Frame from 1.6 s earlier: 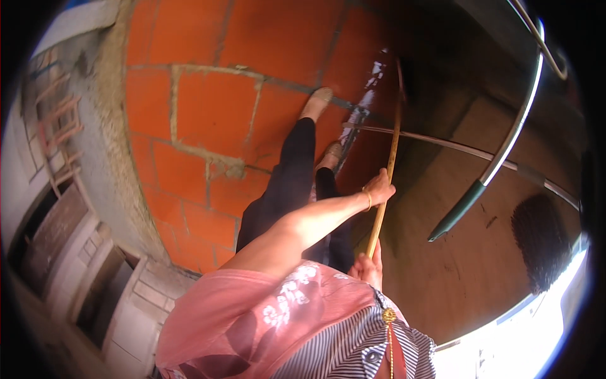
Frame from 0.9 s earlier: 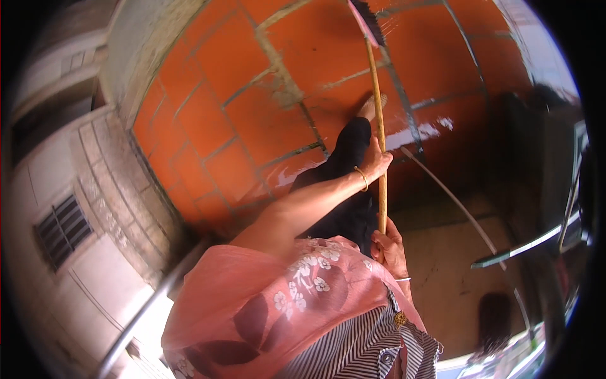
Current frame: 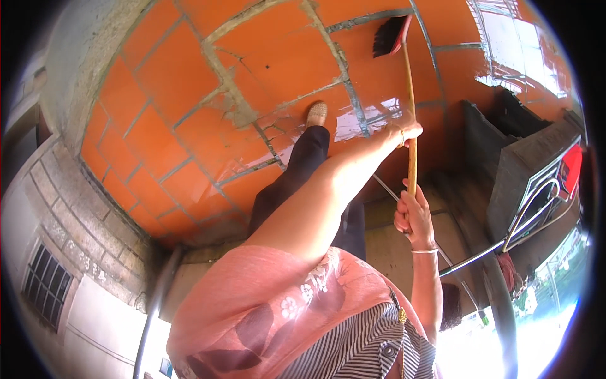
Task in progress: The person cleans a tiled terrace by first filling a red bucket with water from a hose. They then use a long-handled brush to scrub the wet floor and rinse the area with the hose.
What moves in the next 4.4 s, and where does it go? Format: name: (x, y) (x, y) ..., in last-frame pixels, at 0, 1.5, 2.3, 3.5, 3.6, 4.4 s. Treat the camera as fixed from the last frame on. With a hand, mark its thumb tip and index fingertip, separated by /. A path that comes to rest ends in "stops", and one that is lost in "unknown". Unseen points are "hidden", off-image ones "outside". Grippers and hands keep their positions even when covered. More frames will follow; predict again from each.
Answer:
wooden-handled broom with pink head: (412, 104) (433, 31) outside outside outside hidden
left hand: (412, 134)/(405, 119) (442, 81)/(430, 70) outside outside outside (515, 15)/(513, 12)
right hand: (405, 197)/(403, 185) (487, 153)/(473, 136) (485, 28)/(468, 18) (508, 29)/(493, 22) (504, 21)/(491, 15) unknown

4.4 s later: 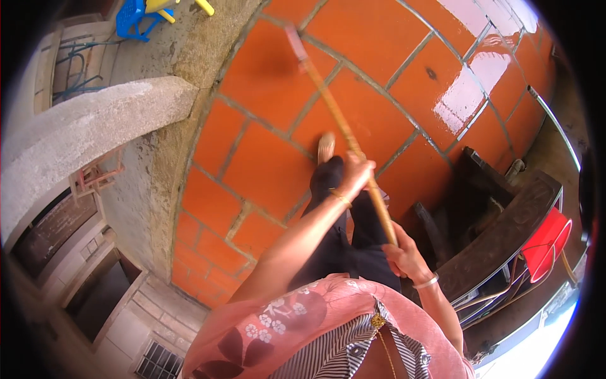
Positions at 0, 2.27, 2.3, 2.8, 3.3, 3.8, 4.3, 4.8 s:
wooden-handled broom with pink head: (339, 118) (457, 148) (453, 151) (415, 148) (458, 77) (444, 176) (431, 141) (448, 189)
left hand: (371, 164)/(365, 167) (408, 115)/(398, 108) (402, 114)/(395, 107) (400, 113)/(391, 116) (373, 6)/(375, 8) (434, 164)/(425, 166) (358, 111)/(360, 109) (441, 185)/(438, 182)
right hand: (386, 248)/(386, 221) (434, 112)/(424, 112) (429, 114)/(418, 113) (397, 135)/(395, 137) (447, 56)/(444, 58) (440, 172)/(438, 173) (420, 125)/(417, 127) (449, 191)/(446, 192)

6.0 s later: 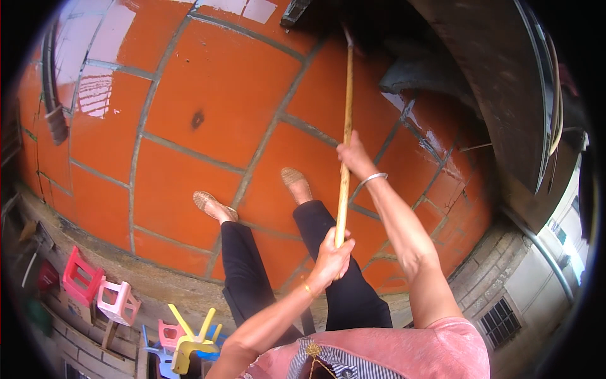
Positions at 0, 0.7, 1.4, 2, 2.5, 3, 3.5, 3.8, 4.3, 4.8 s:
wooden-handled broom with pink head: (348, 123) (330, 135) (342, 170) (187, 157) (159, 130) (139, 135) (153, 112) (140, 126) (128, 150) (99, 243)
left hand: (353, 240)/(347, 236) (342, 248)/(337, 241) (316, 294)/(313, 301) (205, 303)/(203, 298) (183, 285)/(178, 279) (170, 289)/(169, 290) (181, 286)/(178, 286) (172, 295)/(169, 292) (164, 286)/(165, 284) (157, 333)/(153, 316)
right hand: (339, 146)/(349, 132) (328, 142)/(336, 128) (327, 199)/(335, 185) (183, 203)/(193, 188) unknown

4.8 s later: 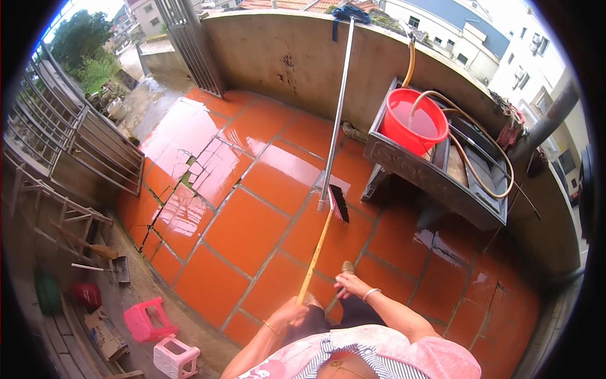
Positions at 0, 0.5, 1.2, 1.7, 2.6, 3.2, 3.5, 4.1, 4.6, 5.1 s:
wooden-handled broom with pink head: (319, 246) (349, 278) (337, 260) (360, 269) (374, 250) (337, 258) (349, 262) (256, 196) (281, 228) (236, 182)
left hand: (310, 309)/(309, 303) (310, 344)/(312, 336) (314, 309)/(313, 303) (318, 342)/(318, 334) (358, 301)/(357, 293) (336, 327)/(333, 318) (309, 337)/(311, 327) (239, 212)/(241, 210) (213, 262)/(223, 258) (220, 219)/(221, 214)
right hand: (337, 278)/(336, 279) (340, 280)/(344, 281) (327, 265)/(332, 265) (347, 282)/(351, 281) (372, 249)/(375, 249) (331, 269)/(333, 268) (335, 279)/(340, 278) (261, 189)/(264, 191) (272, 240)/(277, 242) (234, 182)/(237, 182)

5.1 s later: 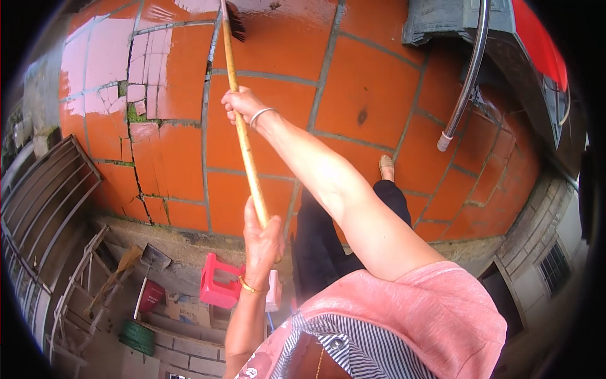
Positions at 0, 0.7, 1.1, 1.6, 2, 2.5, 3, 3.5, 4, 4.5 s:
wooden-handled broom with pink head: (237, 109) (310, 58) (236, 24) (280, 19) outside (321, 21) (357, 59) (368, 99) (402, 64) (400, 77)
left hand: (277, 218)/(261, 197) (307, 158)/(299, 140) (255, 166)/(238, 137) (283, 112)/(271, 98) (274, 137)/(255, 118) (319, 116)/(316, 105) (334, 174)/(330, 157) (360, 180)/(354, 180) (410, 136)/(408, 140) (414, 134)/(416, 139)
right hand: (224, 101)/(229, 98) (298, 69)/(304, 70) (223, 38)/(227, 37) (270, 37)/(274, 37) (226, 14)/(231, 14) (315, 34)/(321, 37) (402, 140)/(390, 132) (523, 128)/(516, 122) (527, 36)/(523, 30) (502, 14)/(503, 14)

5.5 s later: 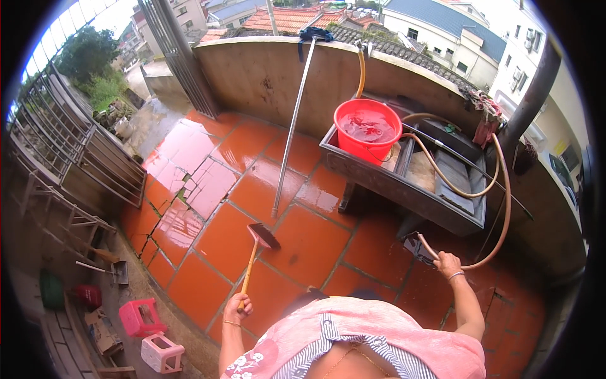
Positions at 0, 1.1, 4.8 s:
wooden-handled broom with pink head: (250, 263) (293, 269) (304, 327)
beige rubber hose: (505, 194) (430, 166) (463, 185)
left hand: (245, 295)/(243, 298) (321, 247)/(324, 247) (298, 346)/(299, 337)
right hand: (435, 262)/(441, 260) (357, 226)/(361, 223) (423, 262)/(427, 259)

